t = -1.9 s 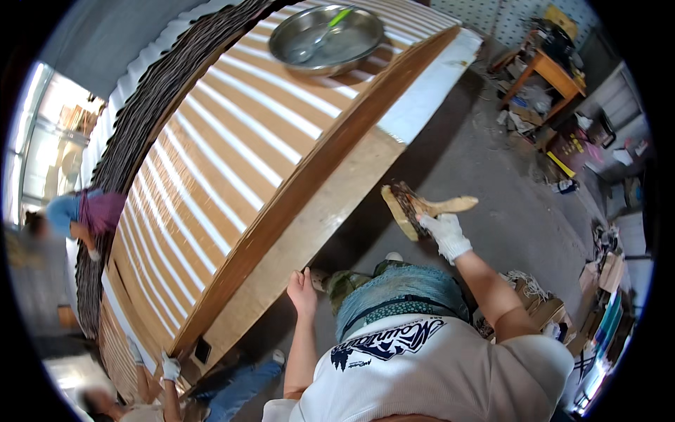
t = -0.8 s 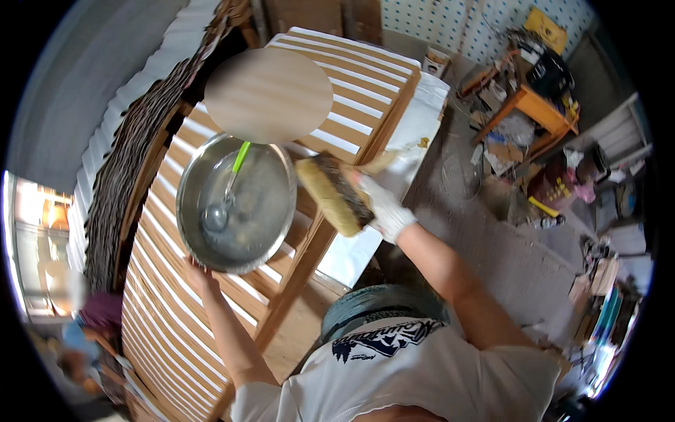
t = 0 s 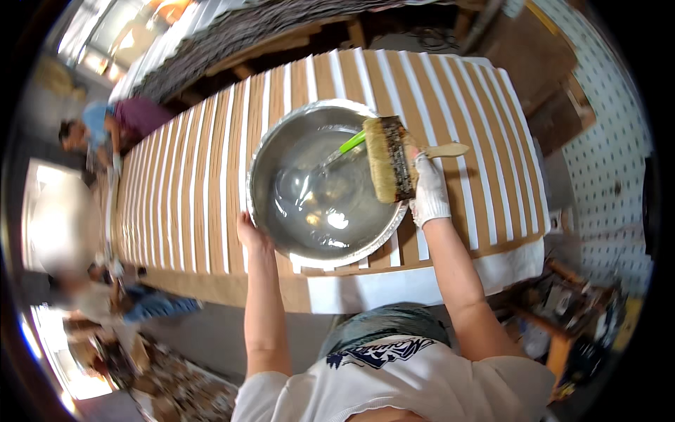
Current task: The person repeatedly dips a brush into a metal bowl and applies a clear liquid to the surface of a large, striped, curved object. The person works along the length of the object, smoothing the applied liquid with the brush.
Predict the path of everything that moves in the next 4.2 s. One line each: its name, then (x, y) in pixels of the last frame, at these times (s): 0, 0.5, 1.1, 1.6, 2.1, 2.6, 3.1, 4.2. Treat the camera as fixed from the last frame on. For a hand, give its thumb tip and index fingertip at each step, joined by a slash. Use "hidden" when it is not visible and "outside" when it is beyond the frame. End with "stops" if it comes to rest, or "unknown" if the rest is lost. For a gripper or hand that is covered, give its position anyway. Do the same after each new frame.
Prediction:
wide wooden-handled brush: (399, 157) (350, 188) (395, 156) (329, 168) (181, 219) (189, 216) (203, 219) (178, 197)
left hand: (238, 214)/(245, 208) (274, 303)/(270, 312) (270, 401)/(276, 413) (228, 389)/(239, 395) (189, 319)/(184, 311) (143, 248)/(139, 240) (131, 214)/(134, 214) (182, 284)/(185, 273)
right hand: (414, 150)/(402, 149) (347, 192)/(369, 193) (390, 148)/(396, 144) (334, 165)/(337, 163) (177, 219)/(186, 211) (191, 220)/(190, 210) (202, 224)/(203, 212) (182, 198)/(180, 190)

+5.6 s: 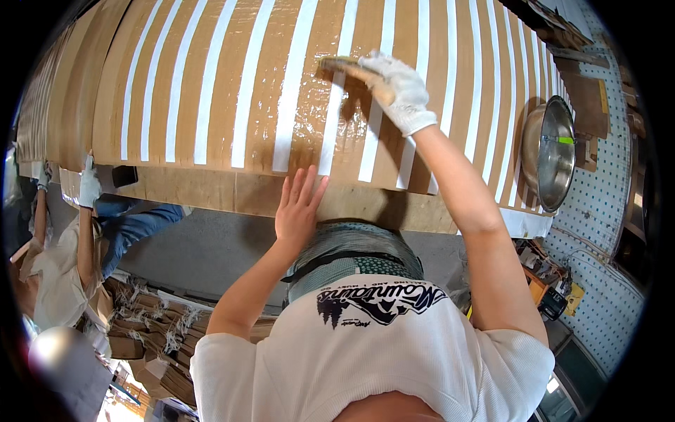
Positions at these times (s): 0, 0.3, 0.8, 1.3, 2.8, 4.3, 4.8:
wide wooden-handled brush: (353, 72) (353, 180) (367, 148) (403, 139) (433, 125) outside (442, 68)
left hand: (309, 206)/(326, 178) (309, 212)/(310, 174) (312, 201)/(314, 174) (333, 207)/(356, 182) (332, 207)/(357, 180) (329, 232)/(348, 208) (331, 219)/(354, 192)
right hand: (373, 85)/(363, 69) (364, 172)/(352, 161) (385, 149)/(376, 141) (416, 148)/(424, 140) (444, 135)/(442, 127) outside (463, 71)/(457, 57)

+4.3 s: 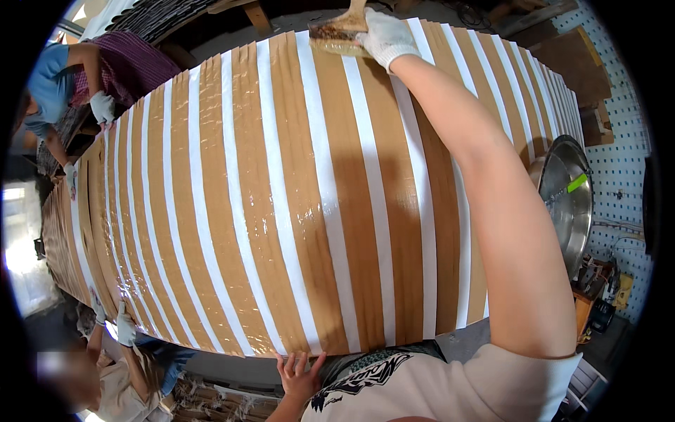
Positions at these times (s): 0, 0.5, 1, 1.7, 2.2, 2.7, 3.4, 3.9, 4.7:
wide wooden-handled brush: (342, 32) (377, 210) (390, 313) (316, 339) (310, 279) (300, 54) (232, 36) (164, 59) (413, 36)
left hand: (314, 372)/(324, 356) (313, 363)/(325, 345) (314, 361)/(321, 348) (257, 335)/(239, 330) (275, 334)/(255, 339) (281, 349)/(246, 346) (280, 351)/(250, 349) (282, 349)/(250, 349) (273, 349)/(245, 347)
right hand: (360, 36)/(367, 23) (407, 199)/(394, 183) (397, 324)/(390, 309) (342, 343)/(330, 334) (332, 285)/(342, 268) (318, 61)/(328, 47) (252, 38)/(255, 22) (165, 60)/(182, 63) (404, 33)/(416, 31)

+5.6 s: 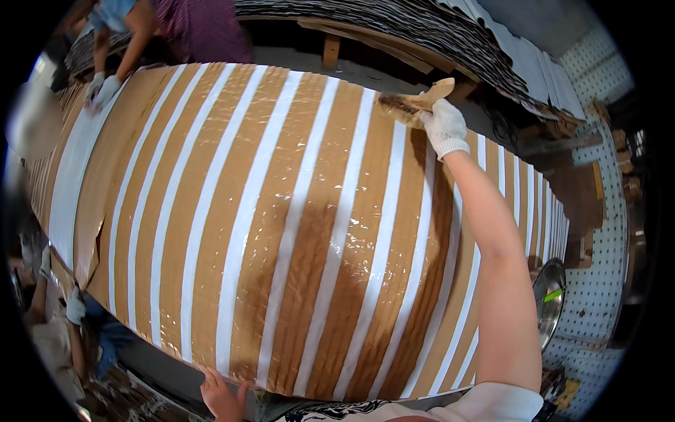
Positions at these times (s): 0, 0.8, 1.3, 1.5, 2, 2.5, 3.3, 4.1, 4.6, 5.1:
wide wooden-handled brush: (410, 105) (296, 105) (483, 166) (311, 115) (448, 201) (284, 144) (337, 247) (258, 308) (443, 371) (322, 349)
left hand: (246, 380)/(211, 365) (257, 381)/(215, 365) (250, 374)/(209, 359) (254, 377)/(212, 362) (243, 373)/(207, 358) (253, 374)/(212, 359) (248, 367)/(210, 352) (221, 371)/(209, 348) (219, 370)/(209, 348) (209, 365)/(202, 345)
right hand: (420, 114)/(434, 112) (295, 106)/(314, 102) (475, 161)/(483, 161) (304, 126)/(312, 134) (452, 197)/(449, 200) (265, 172)/(280, 177) (312, 267)/(317, 280) (265, 332)/(269, 334) (436, 370)/(446, 363) (321, 365)/(322, 365)

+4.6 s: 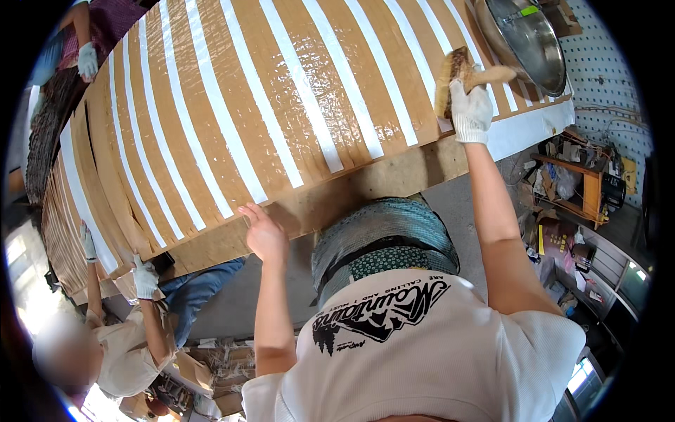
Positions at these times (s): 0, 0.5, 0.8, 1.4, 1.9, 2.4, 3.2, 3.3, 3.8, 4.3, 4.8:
wide wooden-handled brush: (458, 81) (321, 105) (468, 60) (431, 132) (414, 111) (365, 112) (376, 127) (374, 128) (379, 122) (367, 131) (356, 104)
left hand: (268, 222)/(248, 203) (257, 223)/(241, 208) (250, 221)/(242, 205) (257, 228)/(235, 202) (269, 226)/(238, 198) (272, 221)/(251, 199) (177, 235)/(170, 236) (180, 235)/(173, 236) (176, 236)/(175, 235) (176, 242)/(166, 235) (232, 222)/(221, 222)
right hand: (447, 79)/(457, 76) (332, 122)/(335, 126) (464, 67)/(473, 64) (443, 129)/(429, 121) (430, 116)/(415, 105) (385, 118)/(369, 104) (387, 135)/(376, 115) (390, 134)/(379, 113) (396, 131)/(386, 108) (383, 141)/(372, 121) (370, 113)/(356, 94)

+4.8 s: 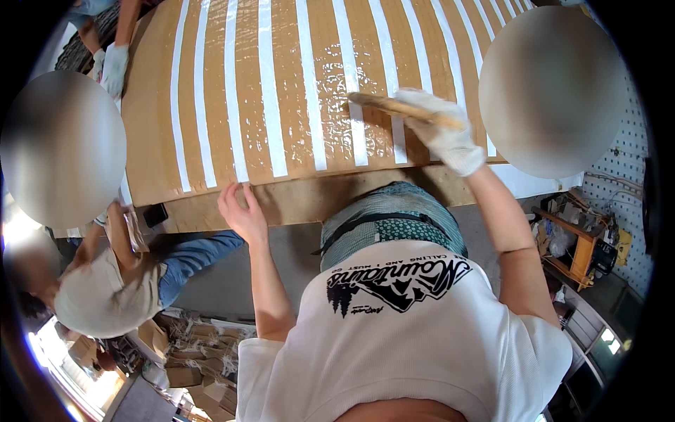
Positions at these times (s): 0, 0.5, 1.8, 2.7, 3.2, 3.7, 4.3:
wide wooden-handled brush: (394, 108) (320, 132) outside (337, 69) (412, 10) (394, 90) (474, 172)
left hand: (243, 189)/(233, 186) (248, 187)/(235, 180) (274, 203)/(236, 196) (262, 188)/(231, 186) (261, 185)/(225, 185) (269, 182)/(229, 179) (296, 212)/(296, 216)
right hand: (405, 119)/(397, 99) (342, 140)/(324, 123) outside (354, 65)/(351, 60) (423, 21)/(413, 15) (416, 96)/(405, 86) (484, 180)/(476, 171)

